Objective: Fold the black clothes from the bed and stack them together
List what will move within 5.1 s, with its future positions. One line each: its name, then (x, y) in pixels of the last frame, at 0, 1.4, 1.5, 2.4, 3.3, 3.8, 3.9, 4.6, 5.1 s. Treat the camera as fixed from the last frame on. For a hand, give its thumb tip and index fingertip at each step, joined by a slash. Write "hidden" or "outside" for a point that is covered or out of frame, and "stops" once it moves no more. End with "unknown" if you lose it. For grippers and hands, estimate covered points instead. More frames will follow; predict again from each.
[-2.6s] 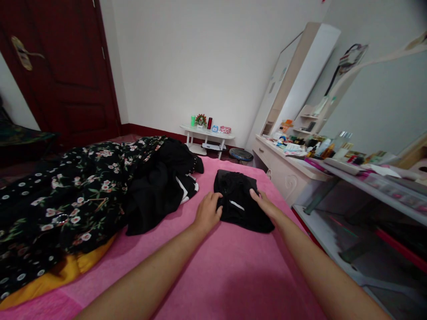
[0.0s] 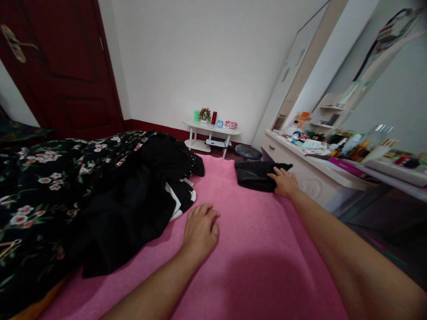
left hand: (215, 224)/(221, 216) (217, 225)/(222, 217) (217, 225)/(222, 217) (225, 246)/(220, 223) (216, 255)/(218, 237) (215, 254)/(218, 238) (215, 254)/(217, 238) (214, 252)/(217, 238) (220, 257)/(221, 234)
right hand: (277, 187)/(270, 173) (245, 179)/(252, 171) (243, 184)/(251, 175) (242, 232)/(252, 218) (248, 247)/(250, 231) (250, 246)/(249, 232) (250, 246)/(248, 231) (250, 246)/(248, 232) (245, 246)/(244, 232)

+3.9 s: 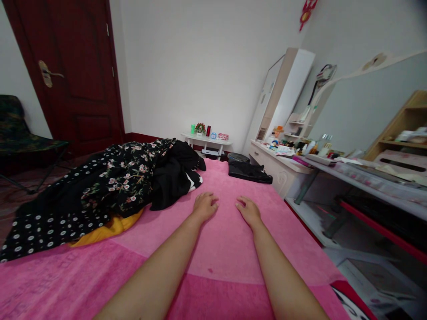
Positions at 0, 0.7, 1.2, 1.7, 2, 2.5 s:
left hand: (218, 204)/(219, 199) (217, 204)/(218, 199) (221, 205)/(221, 197) (201, 220)/(209, 215) (152, 164)/(146, 150) (147, 163)/(140, 160)

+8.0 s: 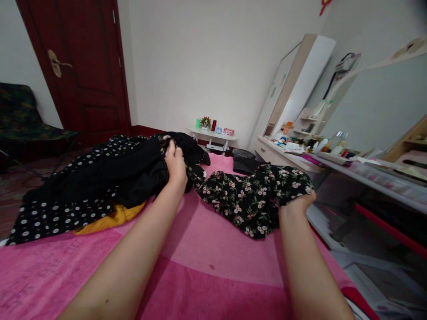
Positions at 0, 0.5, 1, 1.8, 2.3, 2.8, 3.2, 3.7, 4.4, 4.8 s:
black floral blouse: hidden (257, 197) (221, 200) (222, 203) (197, 196) (202, 192) (220, 189) (211, 201) (219, 214) (225, 206)

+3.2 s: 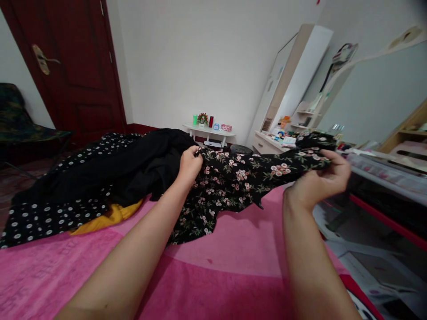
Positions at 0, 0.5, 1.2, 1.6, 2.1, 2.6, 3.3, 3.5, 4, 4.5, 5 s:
black floral blouse: (217, 185) (208, 196) (216, 210) (221, 201) (226, 206) (232, 190) (221, 202) (221, 201) (220, 201) (221, 195) (221, 208)
left hand: (201, 154)/(206, 151) (200, 146)/(200, 150) (245, 168)/(249, 166) (232, 158)/(235, 155) unknown
right hand: (313, 162)/(323, 152) (249, 175)/(250, 167) (244, 155)/(231, 161) (248, 172)/(240, 162) (255, 172)/(244, 160) (299, 161)/(296, 146) (233, 174)/(227, 179) (235, 172)/(228, 178) (228, 197)/(223, 189) (255, 166)/(256, 172) (242, 163)/(244, 167)

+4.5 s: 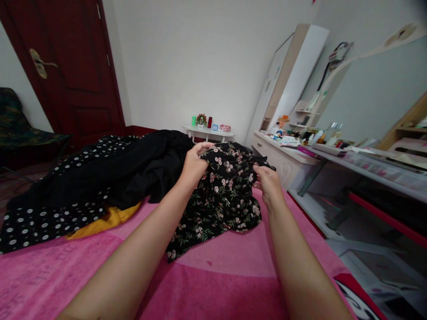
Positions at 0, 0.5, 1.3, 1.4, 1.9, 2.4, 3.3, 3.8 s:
black floral blouse: (219, 196) (219, 209) (215, 204) (214, 204) (225, 202) (228, 198) (224, 207) (224, 190)
left hand: (216, 156)/(215, 147) (235, 188)/(235, 162) (214, 155)/(213, 157) (215, 155)/(213, 157) (228, 170)/(220, 171) (212, 165)/(210, 162) (226, 173)/(240, 166) (214, 153)/(218, 141)
right hand: (253, 166)/(255, 172) (240, 163)/(241, 167) (222, 181)/(224, 175) (223, 182)/(225, 180) (267, 158)/(268, 154) (285, 158)/(292, 152) (244, 191)/(240, 190) (289, 160)/(290, 149)

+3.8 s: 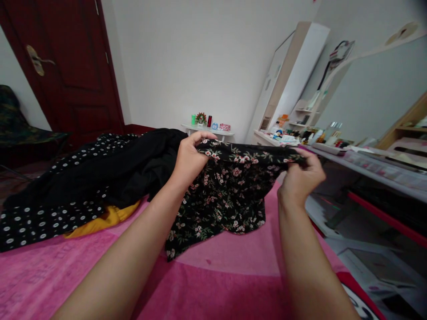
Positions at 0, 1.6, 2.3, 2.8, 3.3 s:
black floral blouse: (223, 189) (223, 203) (235, 205) (230, 218) (223, 216)
left hand: (214, 151)/(217, 140) (186, 164)/(185, 163) (205, 198)/(218, 195) (186, 189)/(195, 189) (187, 195)/(193, 175)
right hand: (289, 159)/(290, 148) (307, 193)/(307, 193) (206, 241)/(194, 241) (274, 272)/(259, 281) (252, 215)/(257, 202)

